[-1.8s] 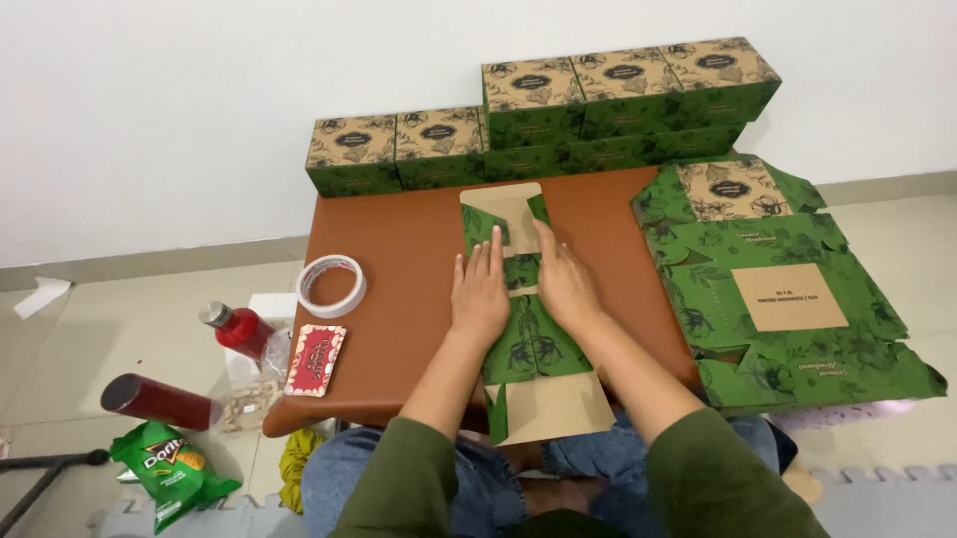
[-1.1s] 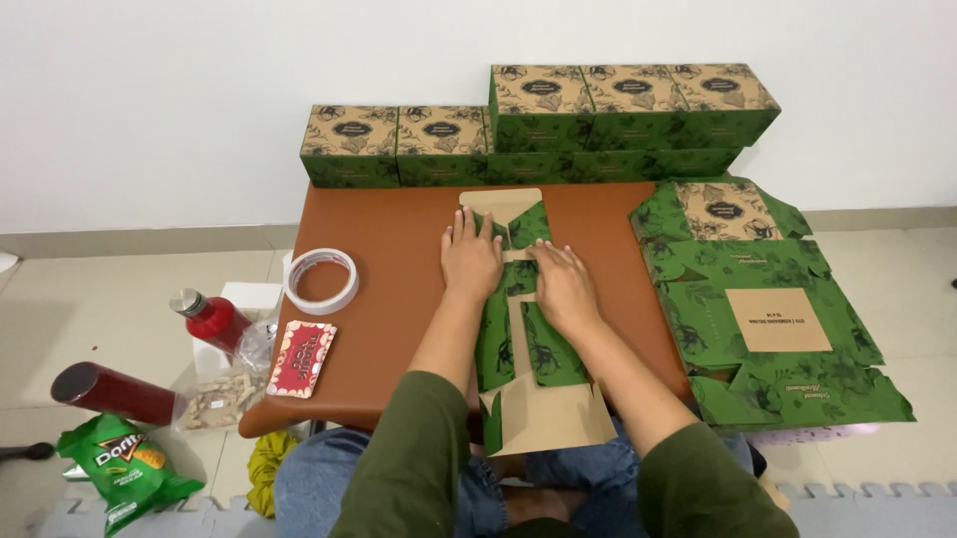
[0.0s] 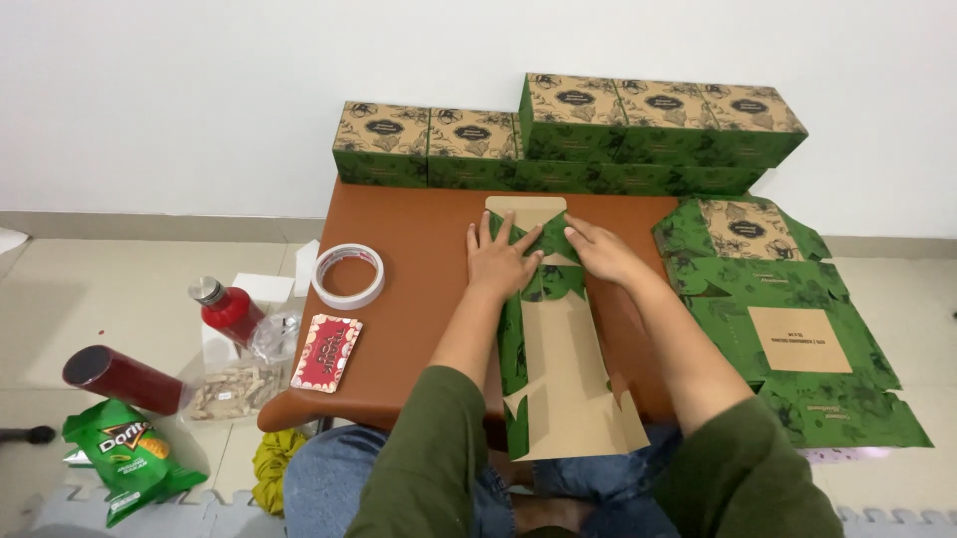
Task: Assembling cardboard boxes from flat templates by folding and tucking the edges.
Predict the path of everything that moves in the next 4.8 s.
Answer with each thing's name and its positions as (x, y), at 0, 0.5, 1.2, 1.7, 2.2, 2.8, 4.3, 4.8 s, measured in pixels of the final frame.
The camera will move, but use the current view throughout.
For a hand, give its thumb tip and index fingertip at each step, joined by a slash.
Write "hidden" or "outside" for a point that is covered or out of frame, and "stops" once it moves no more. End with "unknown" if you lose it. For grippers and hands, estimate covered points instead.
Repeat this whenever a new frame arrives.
green and kraft cardboard box: (553, 326) (547, 326) (538, 295) (544, 311) (539, 311) stops
left hand: (541, 252)/(539, 230) (525, 245)/(514, 217) (461, 284)/(404, 269) (489, 374)/(470, 318) (581, 348)/(585, 347) (609, 363)/(602, 352) (490, 420)/(484, 415) (483, 401)/(479, 399)
right hand: (572, 230)/(569, 222) (676, 460)/(669, 417) (648, 414)/(638, 383) (679, 383)/(661, 361) (660, 358)/(648, 350) (660, 364)/(635, 352) (536, 368)/(541, 368) (539, 370)/(540, 366)

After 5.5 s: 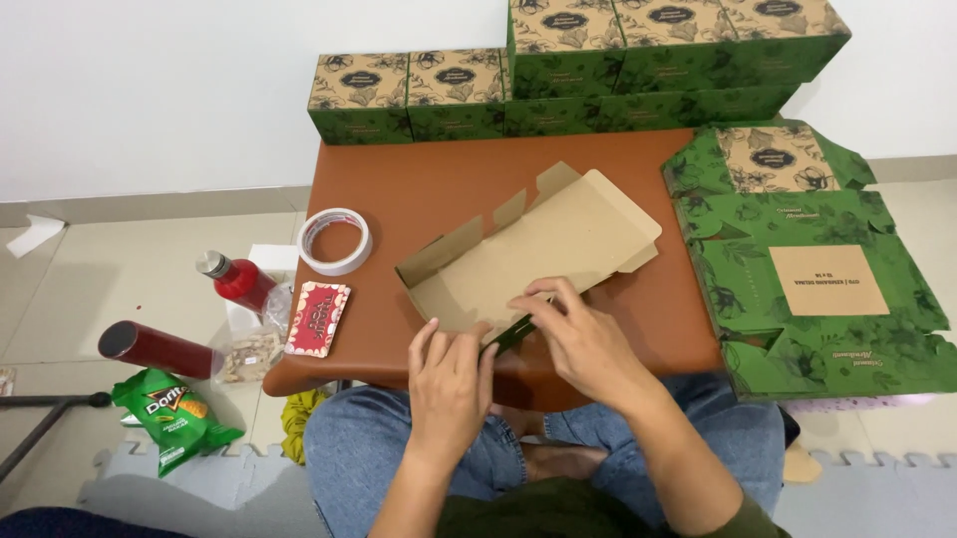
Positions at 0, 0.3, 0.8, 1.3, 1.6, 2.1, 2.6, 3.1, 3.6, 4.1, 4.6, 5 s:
left hand: (488, 345)/(484, 324) (491, 346)/(490, 341) (493, 345)/(491, 340) (495, 345)/(494, 338) (498, 347)/(496, 342) (491, 344)/(480, 306) (484, 340)/(483, 300) (440, 317)/(452, 315) (496, 330)/(508, 323) (501, 336)/(515, 330) (489, 329)/(518, 328) (533, 375)/(528, 342)
right hand: (548, 327)/(519, 305) (652, 290)/(631, 267) (609, 310)/(595, 297) (562, 313)/(558, 309) (554, 313)/(546, 308) (559, 329)/(527, 323) (540, 377)/(544, 334) (558, 349)/(554, 343) (553, 350)/(548, 351) (550, 352)/(547, 353) (556, 369)/(560, 334) (560, 372)/(547, 356)

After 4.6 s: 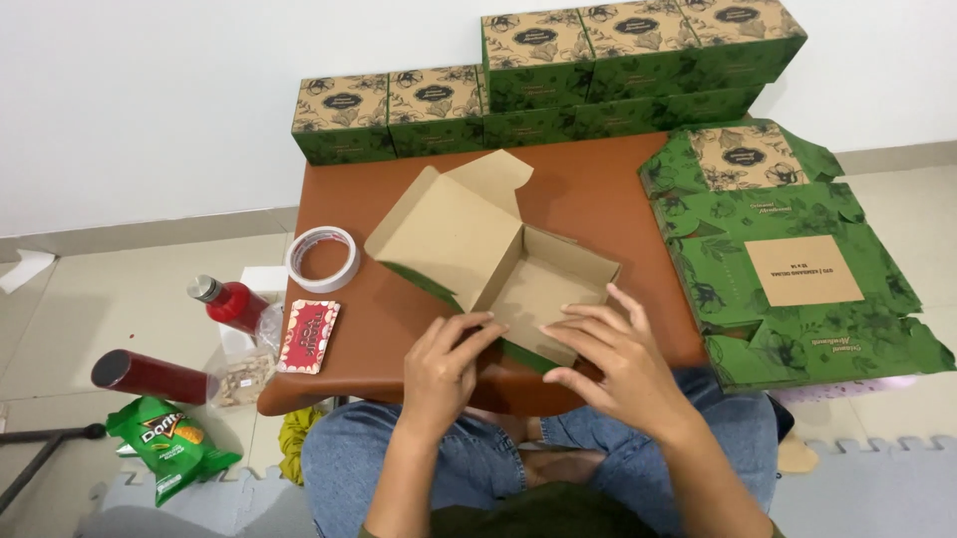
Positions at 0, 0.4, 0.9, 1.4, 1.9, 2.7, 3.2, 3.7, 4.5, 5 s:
green and kraft cardboard box: (505, 266) (523, 257) (537, 254) (534, 246) stops
red thank-you card: (307, 336) (307, 336) (307, 336) (308, 323) (304, 327) (304, 322) (532, 410) (541, 378) (529, 274) (528, 275)
left hand: (477, 333)/(504, 330) (522, 376)/(515, 344) (428, 334)/(417, 306) (320, 344)/(311, 333) (316, 350)/(316, 344) (312, 352)/(310, 334) (505, 399)/(502, 397) (515, 410)/(516, 397) (500, 253)/(503, 265) (496, 272)/(497, 283)
right hand: (543, 369)/(545, 334) (547, 372)/(533, 356) (554, 355)/(546, 322) (559, 360)/(551, 332) (558, 363)/(548, 339) (559, 374)/(548, 351) (548, 414)/(548, 376) (576, 396)/(559, 377) (547, 261)/(553, 266) (543, 281)/(552, 284)

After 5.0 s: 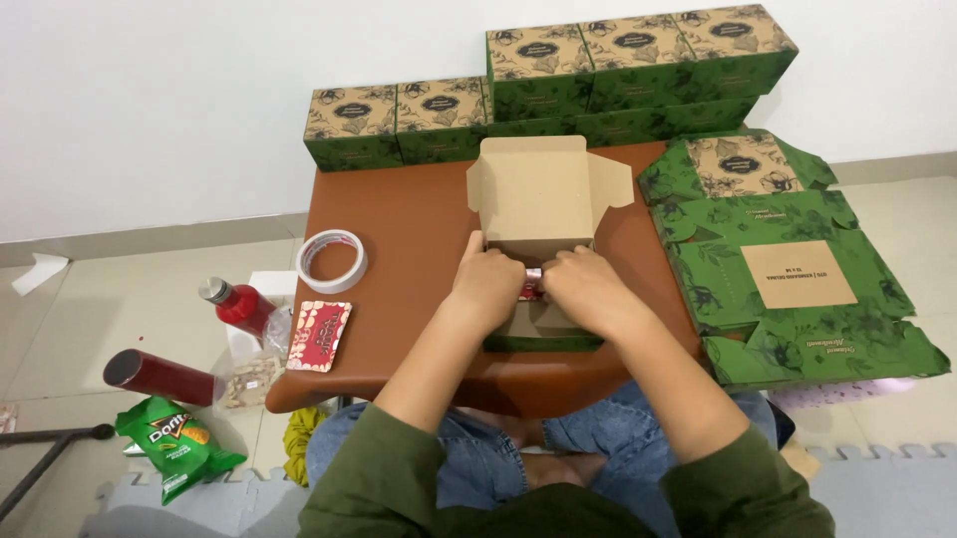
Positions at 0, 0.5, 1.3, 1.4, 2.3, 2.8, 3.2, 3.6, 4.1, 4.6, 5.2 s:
green and kraft cardboard box: (538, 247) (540, 252) (546, 275) (547, 280) (548, 285) (549, 282) (542, 277) (541, 277) (538, 280) (499, 244) (438, 188)
left hand: (501, 280)/(501, 291) (479, 186)/(460, 157) (456, 280)/(453, 254) (464, 288)/(464, 257) (479, 317)/(471, 266) (476, 323)/(476, 274) (496, 330)/(492, 307) (499, 327)/(497, 316) (502, 341)/(497, 331) (461, 309)/(453, 291) (408, 240)/(398, 236)
right hand: (547, 289)/(556, 291) (626, 183)/(646, 163) (624, 263)/(627, 241) (624, 269)/(627, 243) (602, 290)/(598, 240) (634, 303)/(610, 260) (614, 318)/(608, 295) (606, 309)/(597, 301) (602, 323)/(595, 317) (566, 278)/(552, 265) (486, 235)/(493, 197)

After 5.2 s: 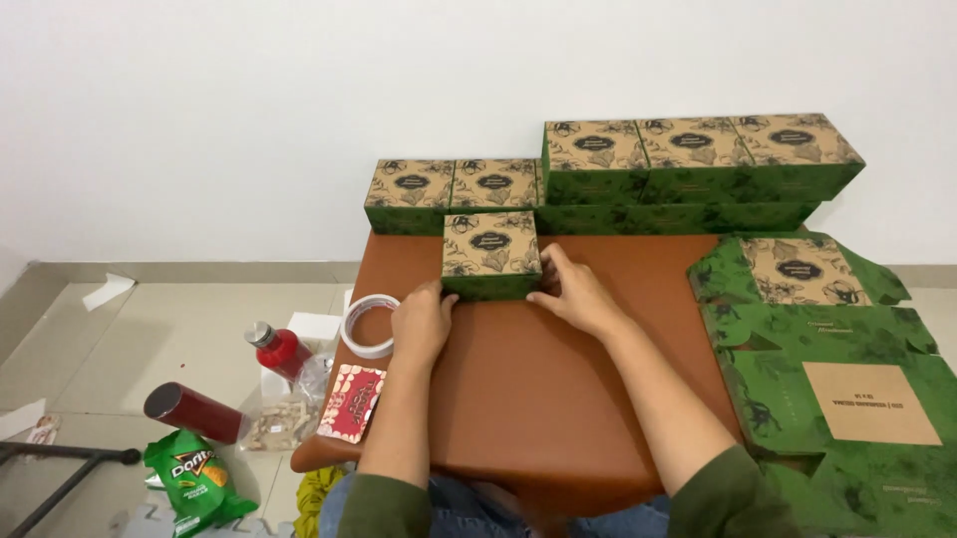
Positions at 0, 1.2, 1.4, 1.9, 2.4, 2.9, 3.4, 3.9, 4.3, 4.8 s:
green and kraft cardboard box: (490, 254) (502, 159) (504, 155) (505, 154) (513, 145) stops
flat green cardboard box template: (852, 383) (852, 383) (852, 383) (852, 383) (852, 383) (852, 383) (852, 383) (852, 383) (852, 383) (872, 364)
left hand: (453, 300)/(443, 295) (476, 212)/(465, 196) (475, 216)/(465, 194) (473, 217)/(465, 191) (487, 221)/(481, 229) (507, 257)/(498, 258) (778, 439)/(796, 388) (818, 503)/(817, 443) (828, 453)/(811, 463) (858, 452)/(850, 455)
right hand: (533, 304)/(544, 266) (543, 221)/(538, 205) (545, 222)/(537, 200) (544, 224)/(537, 192) (527, 245)/(534, 248) (579, 371)/(578, 333) (852, 498)/(846, 454) (883, 508)/(878, 463) (880, 502)/(878, 460) (882, 491)/(871, 482)

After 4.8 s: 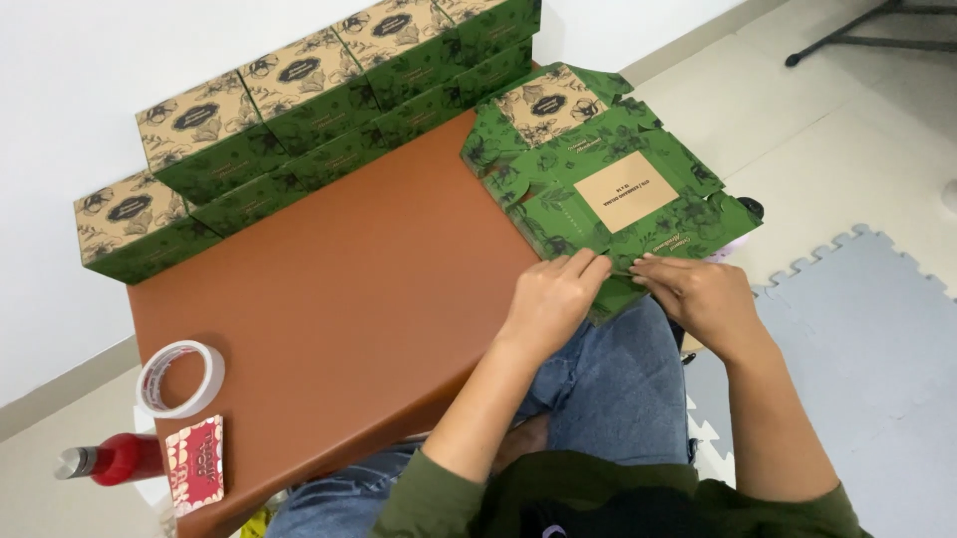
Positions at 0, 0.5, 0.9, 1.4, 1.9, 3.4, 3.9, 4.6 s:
flat green cardboard box template: (616, 184) (616, 167) (569, 193) (415, 276) (387, 302) (376, 287) (383, 281) (376, 283)
left hand: (601, 267)/(597, 273) (615, 329)/(607, 298) (588, 379)/(496, 290) (361, 446)/(354, 395) (354, 454)/(354, 428) (304, 402)/(307, 378) (312, 397)/(311, 392) (301, 404)/(294, 397)
right hand: (647, 281)/(640, 278) (677, 223)/(671, 216) (633, 221)/(640, 228) (523, 335)/(537, 287) (505, 390)/(495, 352) (398, 368)/(396, 311) (375, 376)/(377, 321) (456, 340)/(457, 282)

